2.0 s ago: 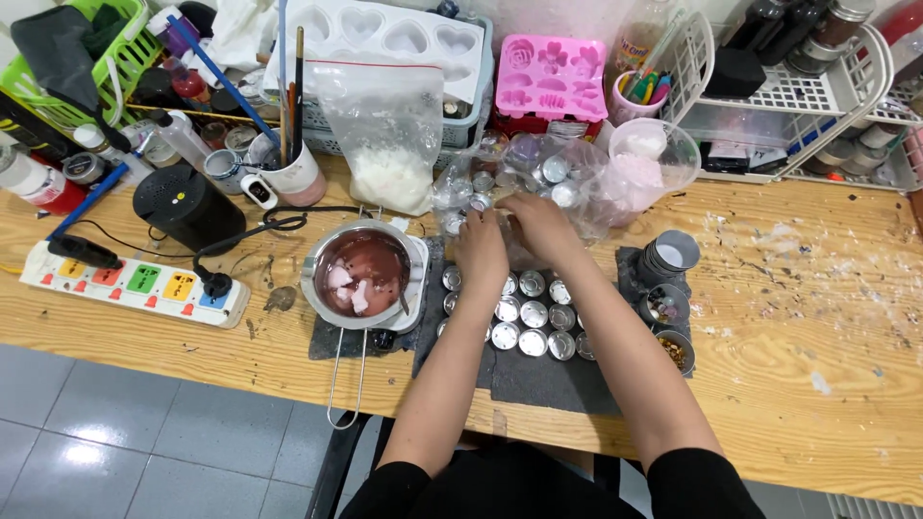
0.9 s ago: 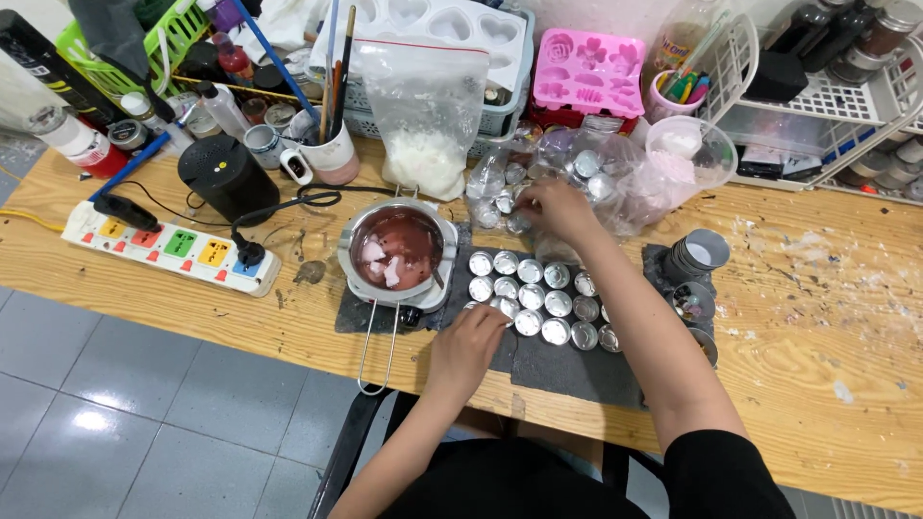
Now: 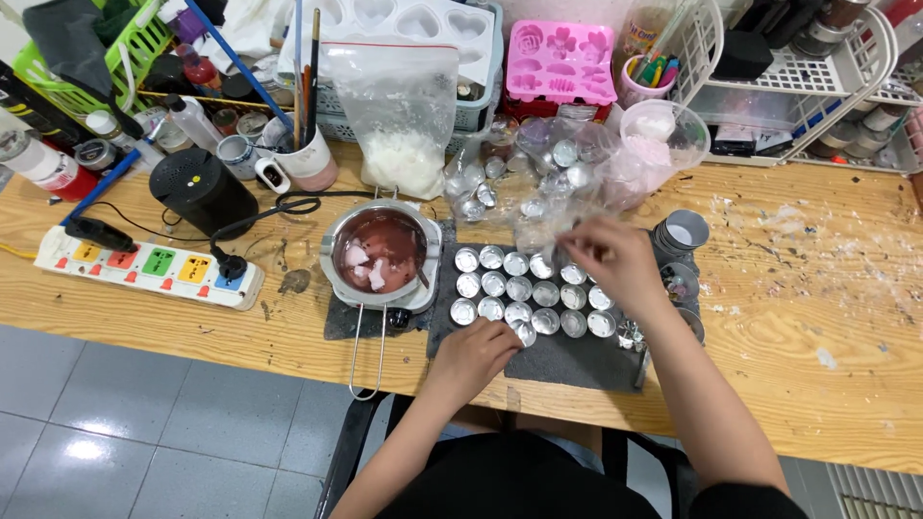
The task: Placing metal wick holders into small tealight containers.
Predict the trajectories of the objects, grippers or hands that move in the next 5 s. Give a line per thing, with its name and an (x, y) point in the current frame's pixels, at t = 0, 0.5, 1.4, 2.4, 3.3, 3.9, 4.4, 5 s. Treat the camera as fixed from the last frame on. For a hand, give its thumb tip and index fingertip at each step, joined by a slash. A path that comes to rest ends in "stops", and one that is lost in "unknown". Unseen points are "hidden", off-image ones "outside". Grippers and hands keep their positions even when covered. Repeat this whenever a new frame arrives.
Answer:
stack of grey tins: (678, 235) (678, 235) (678, 235) (673, 233) (691, 204) (699, 210) stops
grey tin of gold pieces: hidden hidden hidden (672, 327) (693, 295) (706, 302) stops
grey tin of mixed small pieces: (679, 283) (679, 283) (679, 283) (669, 282) (688, 252) (698, 257) stops
small dark grey mat: (645, 248) (645, 248) hidden (637, 246) (654, 220) stops
pile of metal wick holders: (630, 333) (630, 333) (630, 333) (635, 322) (655, 289) (667, 281) stops
metal tweezers: (642, 369) (642, 369) (642, 369) (637, 363) (656, 332) hidden hidden hidden
dark grey mat: (573, 360) (573, 360) (573, 360) (573, 360) (573, 360) (601, 362) stops
silver tealight cup: (567, 242) (631, 301) (553, 181) hidden hidden hidden hidden hidden
left hand: (511, 352)/(511, 344) (505, 370)/(510, 363) (516, 210)/(532, 194) (626, 283)/(634, 275) (630, 250)/(653, 243) (610, 322)/(614, 280) (609, 323)/(610, 279) (599, 346)/(596, 296)
right hand: (565, 249)/(560, 239) (640, 301)/(636, 293) (561, 202)/(556, 186) (695, 292)/(698, 289) (716, 262)/(723, 263) (621, 328)/(619, 314) (626, 325)/(630, 298) (629, 325)/(639, 284)

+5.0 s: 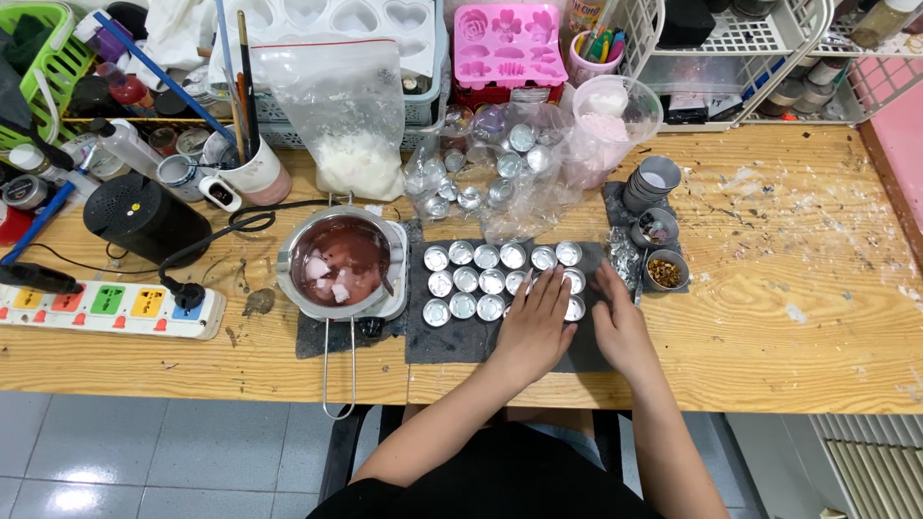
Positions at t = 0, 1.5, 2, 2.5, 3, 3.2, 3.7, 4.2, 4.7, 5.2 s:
dark grey mat: (580, 350) (558, 306) (587, 308) (592, 312) (561, 333) stops
silver tealight cup: hidden (518, 187) (610, 254) (600, 256) (601, 255) hidden hidden hidden (589, 251) (589, 251)
silver tealight cup: hidden hidden hidden hidden hidden hidden hidden (496, 174) (560, 206) (605, 284)
left hand: (573, 328)/(565, 279) (521, 249)/(503, 217) (576, 314)/(568, 279) (572, 330)/(570, 282) (623, 397)/(631, 365) (615, 401)/(629, 378) (617, 404)/(628, 368) (612, 400)/(626, 390) (600, 378)/(624, 371) (600, 377)/(625, 370)
right hand: (600, 303)/(605, 262) (529, 207)/(525, 198) (619, 275)/(618, 264) (604, 273)/(606, 267) (612, 271)/(613, 260) (582, 284)/(579, 265) (553, 280)/(546, 265) (507, 199)/(499, 181) (576, 231)/(577, 219) (608, 307)/(605, 297)

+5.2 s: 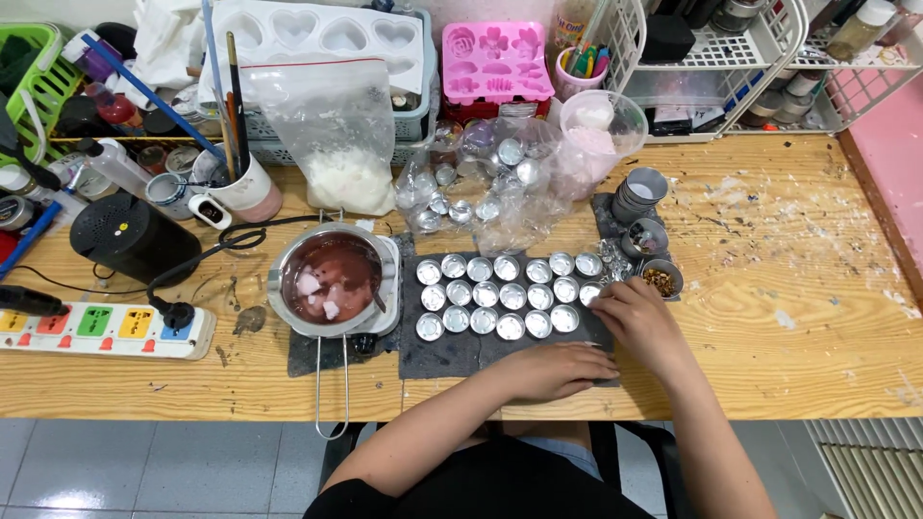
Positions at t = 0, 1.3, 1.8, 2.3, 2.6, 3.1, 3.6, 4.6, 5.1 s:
dark grey mat: (555, 339) (555, 339) (555, 339) (555, 339) (555, 339) (555, 339) (555, 339) (555, 339) (520, 349)
silver tealight cup: hidden hidden hidden hidden hidden (496, 183) (606, 280) (592, 315) (591, 315)
left hand: (592, 386)/(617, 378) (584, 386)/(616, 372) (584, 383)/(610, 369) (583, 383)/(599, 370) (585, 385)/(607, 371) (584, 382)/(608, 372) (583, 384)/(608, 371) (591, 380)/(607, 361) (584, 352)/(599, 329)
right hand: (597, 316)/(594, 306) (456, 213)/(452, 198) (487, 174)/(484, 166) (459, 174)/(451, 154) (494, 202)/(496, 190) (490, 193)/(489, 183) (596, 287)/(596, 279) (601, 316)/(607, 313) (599, 316)/(610, 314)

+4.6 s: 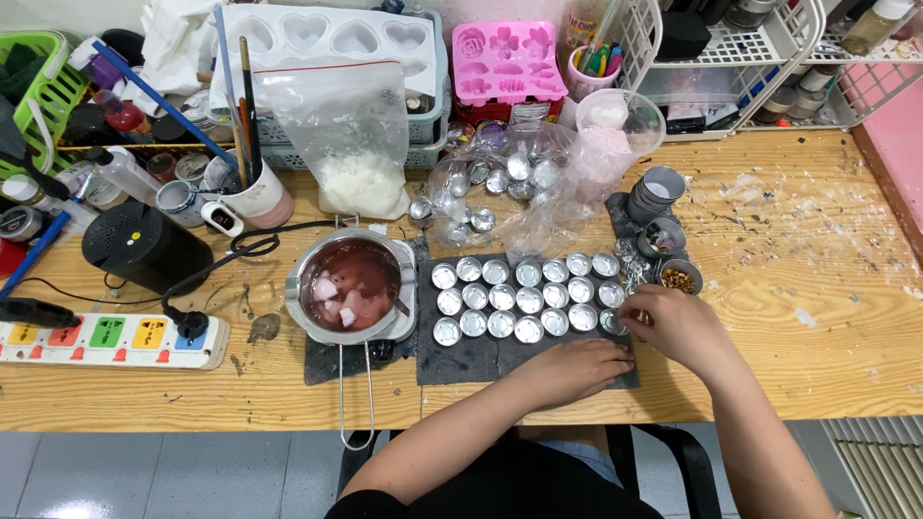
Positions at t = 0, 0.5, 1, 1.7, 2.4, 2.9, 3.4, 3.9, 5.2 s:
dark grey mat: (555, 343) (545, 354) (543, 354) (533, 358) stops
left hand: (613, 386)/(629, 367) (606, 359)/(621, 335) (597, 359)/(608, 334) (592, 358)/(612, 324) (603, 364)/(608, 350) (605, 370)/(621, 344) (617, 406)/(625, 388) (611, 404)/(609, 398) (524, 356)/(517, 337)
right hand: (623, 322)/(628, 319) (620, 321)/(630, 319) (623, 319)/(632, 320) (620, 310)/(628, 305) (526, 336)/(524, 303) (541, 288)/(547, 267) (568, 244)/(565, 238) (578, 203)/(572, 199) (542, 269)/(542, 257)

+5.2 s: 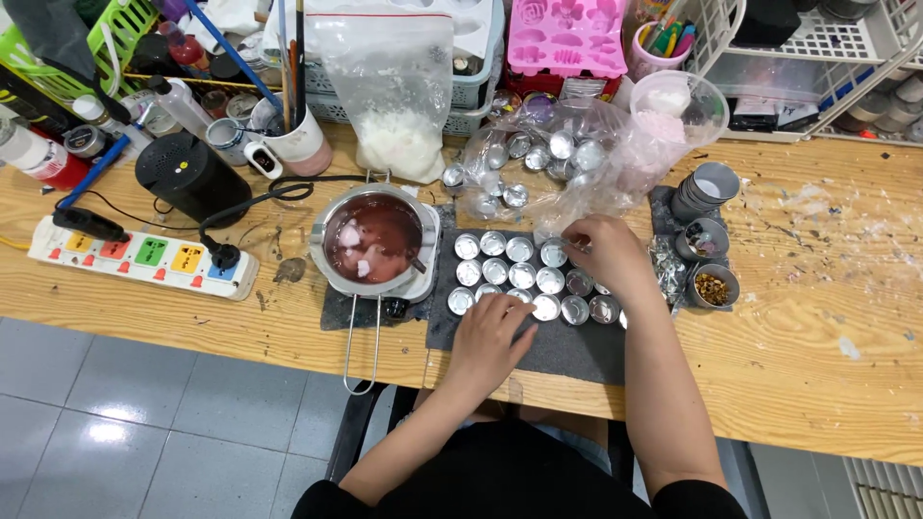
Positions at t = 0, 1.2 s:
left hand: (532, 331)/(528, 312) (391, 400)/(399, 367)
right hand: (565, 249)/(567, 236) (404, 280)/(397, 252)

